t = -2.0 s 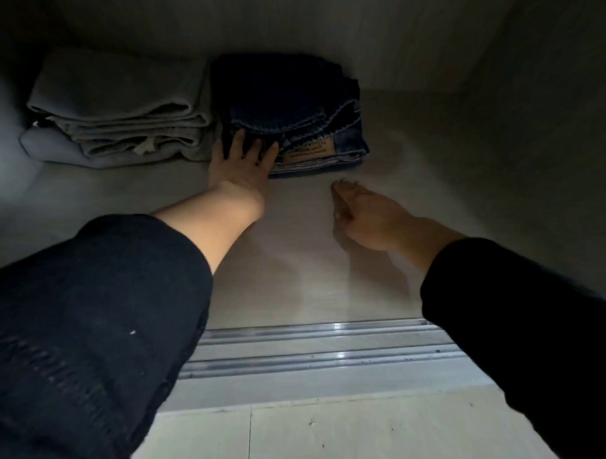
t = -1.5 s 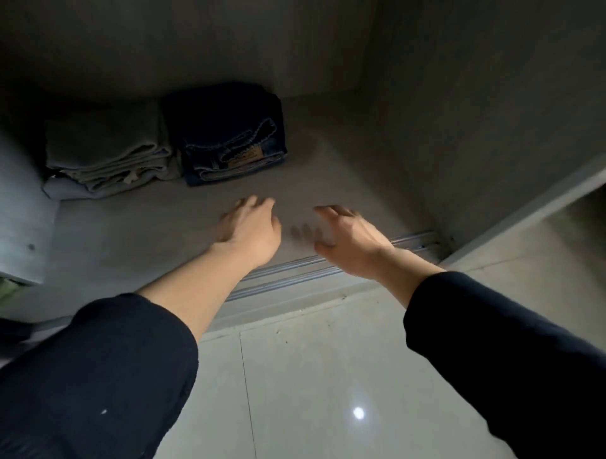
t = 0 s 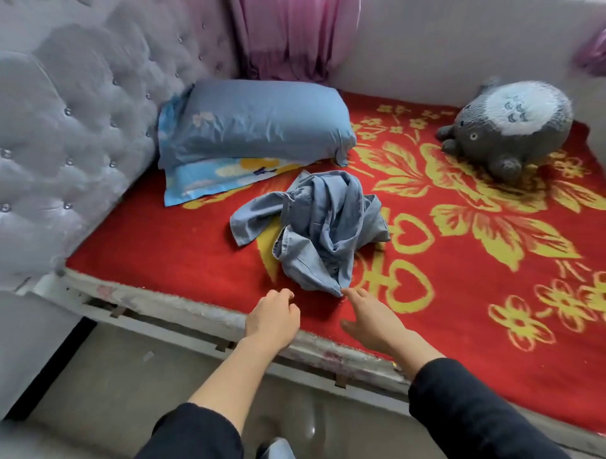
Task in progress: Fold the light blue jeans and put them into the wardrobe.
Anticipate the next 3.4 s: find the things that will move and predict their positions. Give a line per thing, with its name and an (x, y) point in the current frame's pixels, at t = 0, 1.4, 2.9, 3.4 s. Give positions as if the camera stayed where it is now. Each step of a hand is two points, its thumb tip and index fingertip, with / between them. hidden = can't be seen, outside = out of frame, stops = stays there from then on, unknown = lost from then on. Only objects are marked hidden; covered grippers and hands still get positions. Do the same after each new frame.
light blue cargo jeans: (331, 220) (365, 145) (575, 246) (544, 258)
left hand: (291, 300)/(293, 292) (348, 136)/(341, 137) (544, 202)/(534, 222) (491, 257)/(508, 258)
right hand: (342, 318)/(341, 286) (402, 128)/(400, 134) (575, 250)/(551, 234) (569, 320)/(554, 301)

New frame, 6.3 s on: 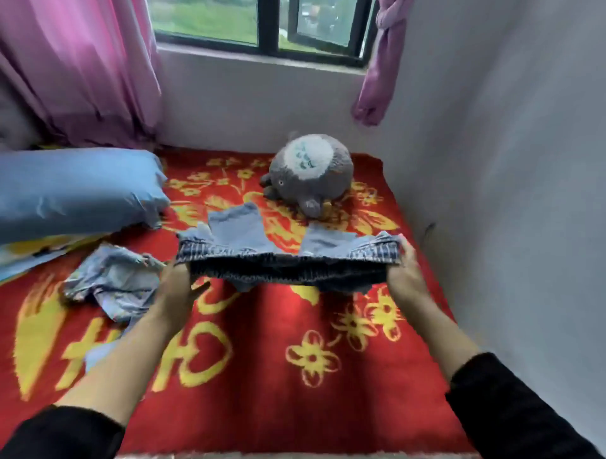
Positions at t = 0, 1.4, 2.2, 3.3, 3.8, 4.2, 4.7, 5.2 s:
light blue cargo jeans: (289, 257) (282, 358) (294, 367) (236, 350) (238, 350) (246, 331) (252, 308) (242, 289)
left hand: (193, 265)/(201, 259) outside/(301, 455) (346, 456)/(332, 433) (185, 452)/(187, 458) outside/(177, 458) (226, 360)/(210, 334) (232, 297)/(229, 301) (211, 294)/(213, 308)
right hand: (377, 260)/(391, 240) (348, 404)/(346, 402) (371, 364)/(368, 360) (221, 309)/(225, 317) (218, 346)/(215, 337) (281, 302)/(279, 304) (293, 251)/(302, 247) (226, 261)/(228, 251)

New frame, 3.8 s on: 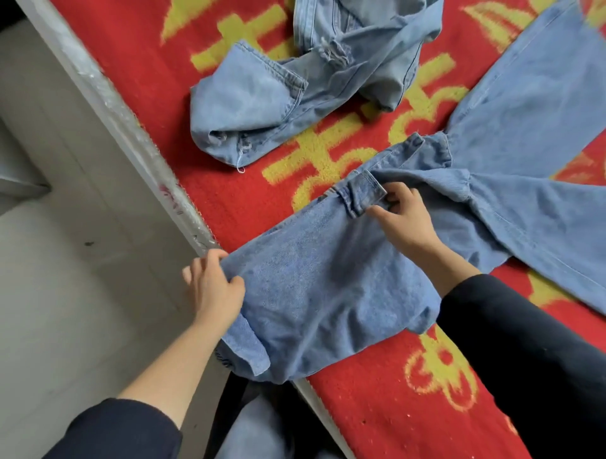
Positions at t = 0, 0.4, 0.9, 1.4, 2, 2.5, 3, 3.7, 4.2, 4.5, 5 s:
light blue cargo jeans: (388, 246) (421, 231) (460, 208) (480, 167) (470, 171) (483, 155) (471, 168) (412, 214) (397, 231) (357, 276) (281, 383)
left hand: (232, 280)/(230, 263) (360, 231)/(377, 180) (455, 162)/(440, 160) (432, 122)/(413, 147) (418, 131)/(410, 140) (433, 114)/(432, 73) (444, 111)/(441, 97) (373, 177)/(364, 170) (285, 270)/(276, 249) (245, 320)/(248, 310) outside/(121, 454)
right hand: (369, 205)/(376, 189) (501, 247)/(496, 246) outside (496, 92)/(515, 77) (523, 60)/(554, 55) (532, 31)/(545, 41) (472, 95)/(496, 73) (405, 241)/(428, 218) (330, 333)/(372, 345) (276, 376)/(274, 376) outside

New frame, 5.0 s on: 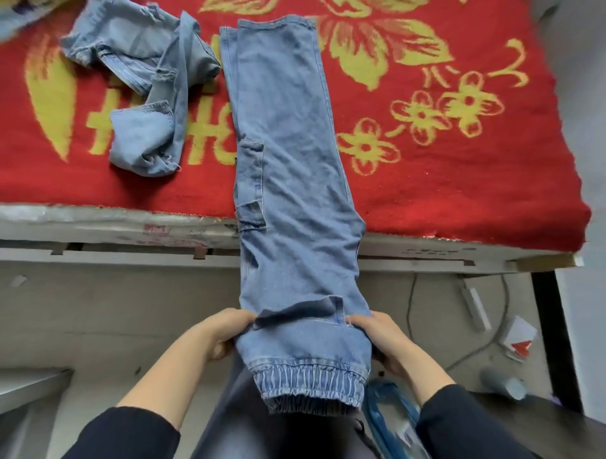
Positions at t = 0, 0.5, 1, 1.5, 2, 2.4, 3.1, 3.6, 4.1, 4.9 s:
light blue cargo jeans: (295, 213) (285, 136) (282, 89) (275, 77) (275, 77) (280, 82) (294, 115) (290, 120) (290, 135) (275, 139)
left hand: (265, 327)/(265, 331) (246, 135)/(253, 133) (234, 36)/(240, 40) (244, 55)/(234, 50) (281, 176)/(276, 150) (259, 163)/(280, 132) (267, 142)/(282, 154) (253, 87)/(256, 86) (274, 98)/(261, 93) (256, 140)/(241, 125)
right hand: (343, 322)/(344, 330) (358, 126)/(354, 120) (315, 34)/(314, 28) (298, 68)/(303, 43) (319, 188)/(306, 155) (317, 146)/(309, 146) (335, 126)/(338, 126) (307, 76)/(315, 77) (292, 109)/(278, 87) (274, 118)/(277, 99)

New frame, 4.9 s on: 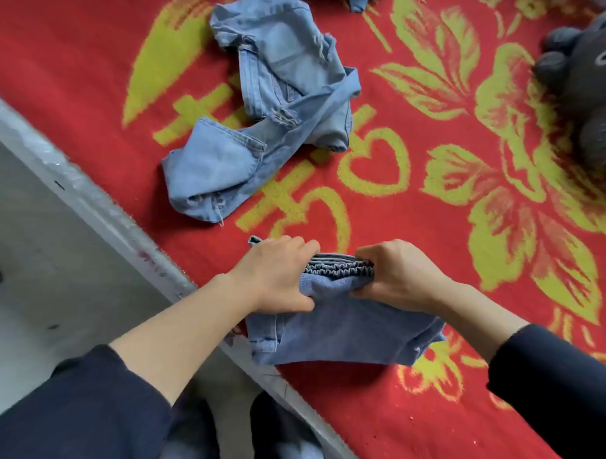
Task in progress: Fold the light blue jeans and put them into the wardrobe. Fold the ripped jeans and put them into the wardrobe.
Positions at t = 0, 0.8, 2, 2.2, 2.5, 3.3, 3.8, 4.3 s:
light blue cargo jeans: (336, 312) outside outside outside outside outside stops
left hand: (313, 300)/(312, 263) outside outside outside outside outside outside unknown
right hand: (354, 289)/(374, 277) outside outside outside outside outside outside unknown

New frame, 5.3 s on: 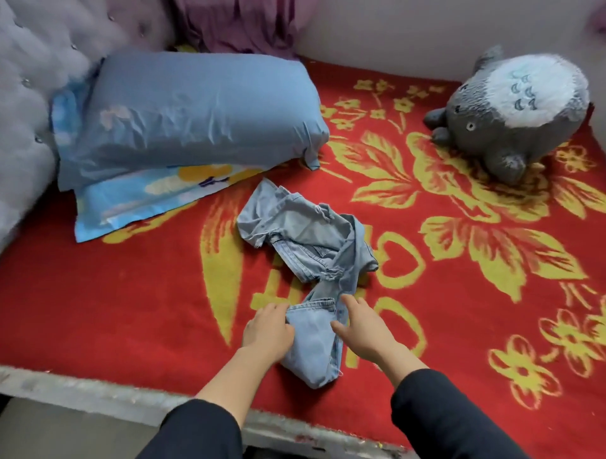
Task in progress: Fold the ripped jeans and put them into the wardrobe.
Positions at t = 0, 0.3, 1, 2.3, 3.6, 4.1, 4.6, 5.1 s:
ripped faded jeans: (317, 265) (317, 265) (302, 275) (389, 267) outside outside outside (506, 332)
left hand: (286, 321)/(289, 302) (285, 290)/(281, 286) (313, 296)/(299, 302) (289, 241)/(284, 236) outside unknown
right hand: (332, 318)/(341, 291) (324, 294)/(326, 276) (302, 238)/(264, 240) (569, 219)/(581, 230) outside outside outside outside

